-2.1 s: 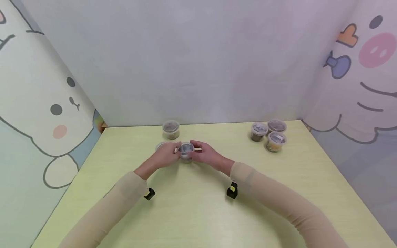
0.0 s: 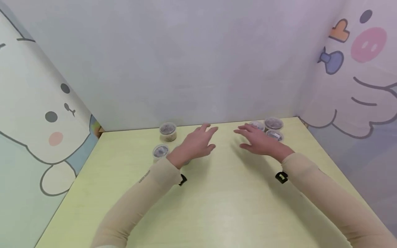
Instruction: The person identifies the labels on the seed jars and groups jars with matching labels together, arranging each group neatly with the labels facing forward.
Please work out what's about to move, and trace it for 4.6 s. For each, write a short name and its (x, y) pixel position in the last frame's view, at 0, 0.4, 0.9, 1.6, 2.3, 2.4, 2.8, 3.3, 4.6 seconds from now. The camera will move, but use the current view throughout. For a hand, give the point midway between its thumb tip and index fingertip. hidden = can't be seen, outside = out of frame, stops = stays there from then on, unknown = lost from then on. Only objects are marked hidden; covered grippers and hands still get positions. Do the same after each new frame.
seed jar with orange label: (275, 136) (275, 136) (275, 136) (273, 139) (273, 140) (273, 140) (273, 140) (270, 139) (224, 139)
left hand: (216, 137) (244, 137) (265, 139) (273, 141) (273, 142) (273, 142) (274, 141) (269, 139) (221, 132)
right hand: (239, 139) (269, 136) (281, 137) (282, 136) (282, 136) (282, 136) (281, 137) (279, 135) (233, 133)

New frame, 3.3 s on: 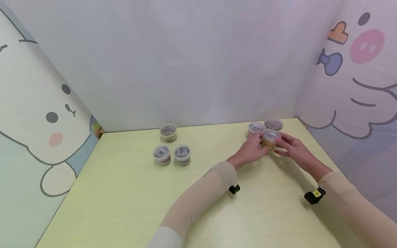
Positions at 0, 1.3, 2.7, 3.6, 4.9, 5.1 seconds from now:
seed jar with orange label: (270, 140) (225, 140) (209, 143) stops
left hand: (269, 140) (222, 133) (208, 139) (205, 137) (204, 132) (205, 133)
right hand: (279, 136) (234, 134) (214, 137) stops

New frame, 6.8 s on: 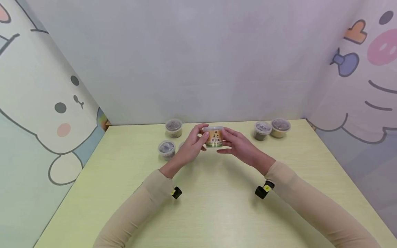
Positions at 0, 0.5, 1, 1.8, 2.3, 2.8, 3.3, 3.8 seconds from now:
seed jar with orange label: (214, 137) (213, 139) (211, 138) (205, 137) (202, 136) (196, 128) (190, 126) (192, 128)
left hand: (209, 129) (208, 131) (205, 131) (200, 129) (198, 129) (192, 126) (184, 125) (187, 126)
right hand: (218, 130) (218, 132) (216, 132) (211, 130) (206, 128) (199, 122) (195, 122) (196, 125)

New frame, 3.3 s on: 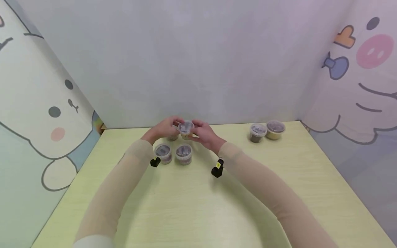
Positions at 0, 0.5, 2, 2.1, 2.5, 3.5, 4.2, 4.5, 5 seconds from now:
left hand: (181, 128) (183, 129) (185, 127) (185, 127) (184, 125) (240, 133) (255, 128) (254, 132) (254, 134)
right hand: (191, 125) (192, 128) (191, 126) (191, 127) (193, 125) (266, 134) (267, 137) (266, 139) (265, 141)

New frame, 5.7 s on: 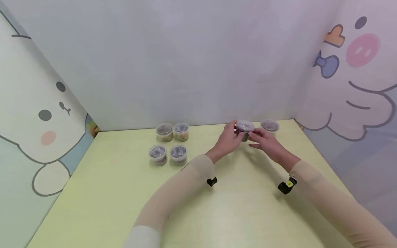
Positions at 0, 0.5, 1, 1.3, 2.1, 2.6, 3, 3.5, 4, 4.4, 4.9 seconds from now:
seed jar with purple label: (244, 130) (221, 132) (208, 132) (205, 134) stops
left hand: (241, 127) (217, 127) (205, 128) (202, 130) (200, 132) stops
right hand: (251, 131) (226, 132) (213, 131) (210, 132) (209, 134) (210, 133) (211, 135) (211, 136) (213, 134) stops

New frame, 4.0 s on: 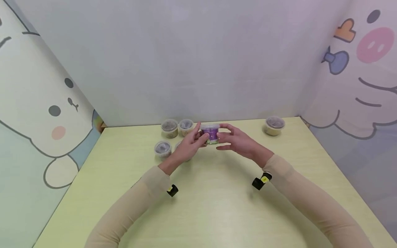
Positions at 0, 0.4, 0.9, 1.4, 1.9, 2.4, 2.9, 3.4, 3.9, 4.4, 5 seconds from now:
seed jar with purple label: (210, 134) (210, 134) (210, 132) (208, 134) (207, 134) (207, 134) (204, 140) (204, 145) (202, 150) stops
left hand: (204, 128) (204, 128) (203, 128) (202, 129) (202, 130) (201, 129) (200, 137) (200, 146) (197, 149) stops
right hand: (218, 131) (217, 129) (217, 129) (217, 129) (216, 129) (214, 127) (208, 134) (205, 143) (202, 146) stops

